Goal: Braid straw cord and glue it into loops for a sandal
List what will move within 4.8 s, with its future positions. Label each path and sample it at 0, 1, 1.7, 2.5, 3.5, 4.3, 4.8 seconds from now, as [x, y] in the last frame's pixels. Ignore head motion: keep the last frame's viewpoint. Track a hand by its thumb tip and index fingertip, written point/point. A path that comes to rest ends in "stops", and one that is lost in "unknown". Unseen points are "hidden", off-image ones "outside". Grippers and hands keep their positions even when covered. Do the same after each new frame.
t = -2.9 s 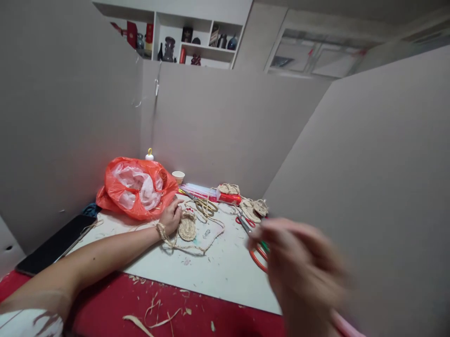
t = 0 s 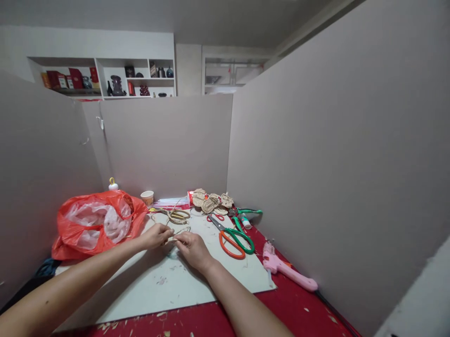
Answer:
long braided straw cord: [173, 238] [156, 266] [149, 253] [147, 246] [166, 197] [172, 267] [180, 273]
right hand: [176, 241]/[170, 242] [157, 273]/[157, 269] [162, 270]/[162, 265] [159, 265]/[161, 264] [199, 218]/[200, 219] [174, 245]/[172, 254] [187, 232]/[189, 240]

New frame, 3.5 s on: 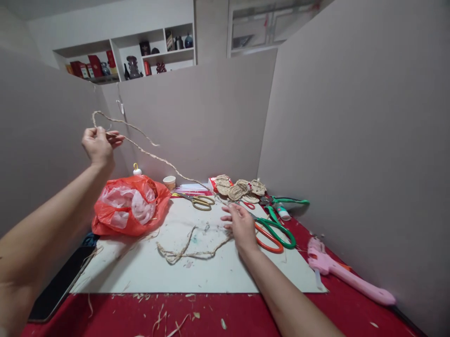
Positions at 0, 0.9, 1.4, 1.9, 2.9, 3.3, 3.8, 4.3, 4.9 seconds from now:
long braided straw cord: [190, 182] [198, 252] [206, 259] hidden [218, 238] [217, 238] [212, 232] stops
left hand: [101, 129]/[104, 131] [204, 205]/[207, 195] [178, 229]/[183, 209] outside [129, 256]/[125, 244] [177, 238]/[169, 226] [171, 236]/[169, 225] [181, 218]/[174, 210] [143, 259]/[144, 241]
right hand: [227, 205]/[227, 205] [199, 231]/[198, 239] [213, 219]/[216, 227] unknown

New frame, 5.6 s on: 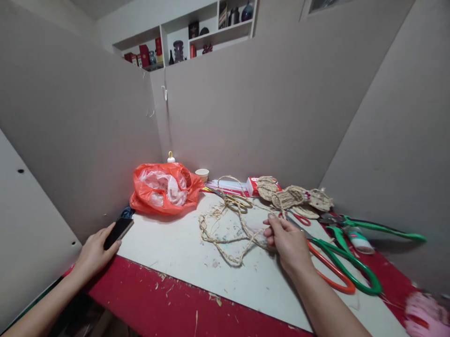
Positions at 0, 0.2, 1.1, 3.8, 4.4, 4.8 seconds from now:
long braided straw cord: [240, 231] [239, 232] [236, 235] [266, 222] [271, 219] [277, 215]
black smartphone: [117, 233] [120, 230] [130, 220] [121, 226] stops
right hand: [266, 213]/[264, 222] [264, 214]/[262, 223] [261, 216]/[260, 224] [354, 228]/[358, 232] [377, 231]/[382, 234] [366, 217]/[364, 226]

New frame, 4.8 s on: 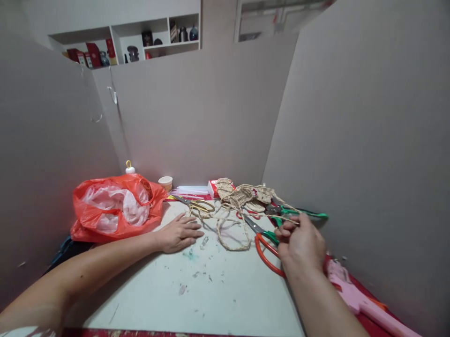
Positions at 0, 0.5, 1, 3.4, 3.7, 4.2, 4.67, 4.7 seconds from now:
long braided straw cord: [234, 220] [232, 219] [232, 222] [203, 232] [194, 266] [205, 280] [208, 262] [209, 256]
left hand: [194, 242]/[205, 234] [194, 211]/[196, 209] unknown
right hand: [295, 211]/[295, 219] [284, 206]/[279, 217] [284, 213]/[280, 220] [230, 217]/[232, 223] [209, 231]/[212, 216] [236, 217]/[229, 217] [230, 217]/[224, 224] [224, 221]/[219, 229]

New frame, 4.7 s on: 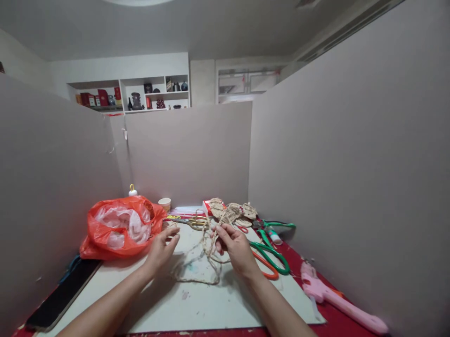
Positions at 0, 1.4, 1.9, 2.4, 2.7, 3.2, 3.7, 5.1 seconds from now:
long braided straw cord: [207, 255] [199, 273] [195, 274] [191, 278] [184, 283] [178, 284] [178, 282] [179, 281]
orange and green scissors: [264, 256] [264, 256] [264, 256] [253, 256] [258, 258] [279, 268] [227, 261] [250, 255]
left hand: [182, 239]/[183, 232] [199, 255]/[200, 251] [196, 253]/[197, 252] [192, 257]/[193, 254] [191, 257]/[191, 255] [190, 256]/[190, 257] [187, 251]/[187, 253] [181, 239]/[183, 241]
right hand: [216, 226]/[213, 234] [198, 244]/[198, 242] [198, 251]/[200, 257] [243, 242]/[246, 242] [256, 265]/[260, 260] [271, 271]/[283, 275] [204, 258]/[214, 264] [244, 251]/[261, 259]

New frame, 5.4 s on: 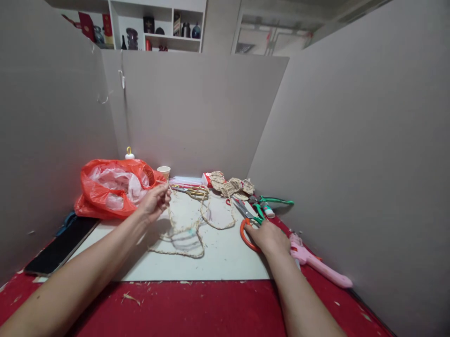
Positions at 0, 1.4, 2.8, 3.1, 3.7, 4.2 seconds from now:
long braided straw cord: [179, 234] [153, 208] stops
short braided straw cord: [217, 226] hidden [216, 225] [217, 227] [207, 238] [203, 237]
orange and green scissors: [250, 225] [260, 220] [260, 222] [260, 222] [260, 222] [252, 227]
right hand: [247, 222]/[261, 230] [257, 217]/[261, 218] [221, 219]/[217, 222] [220, 219]/[219, 225] [225, 218]/[224, 225] [258, 236]/[259, 232]

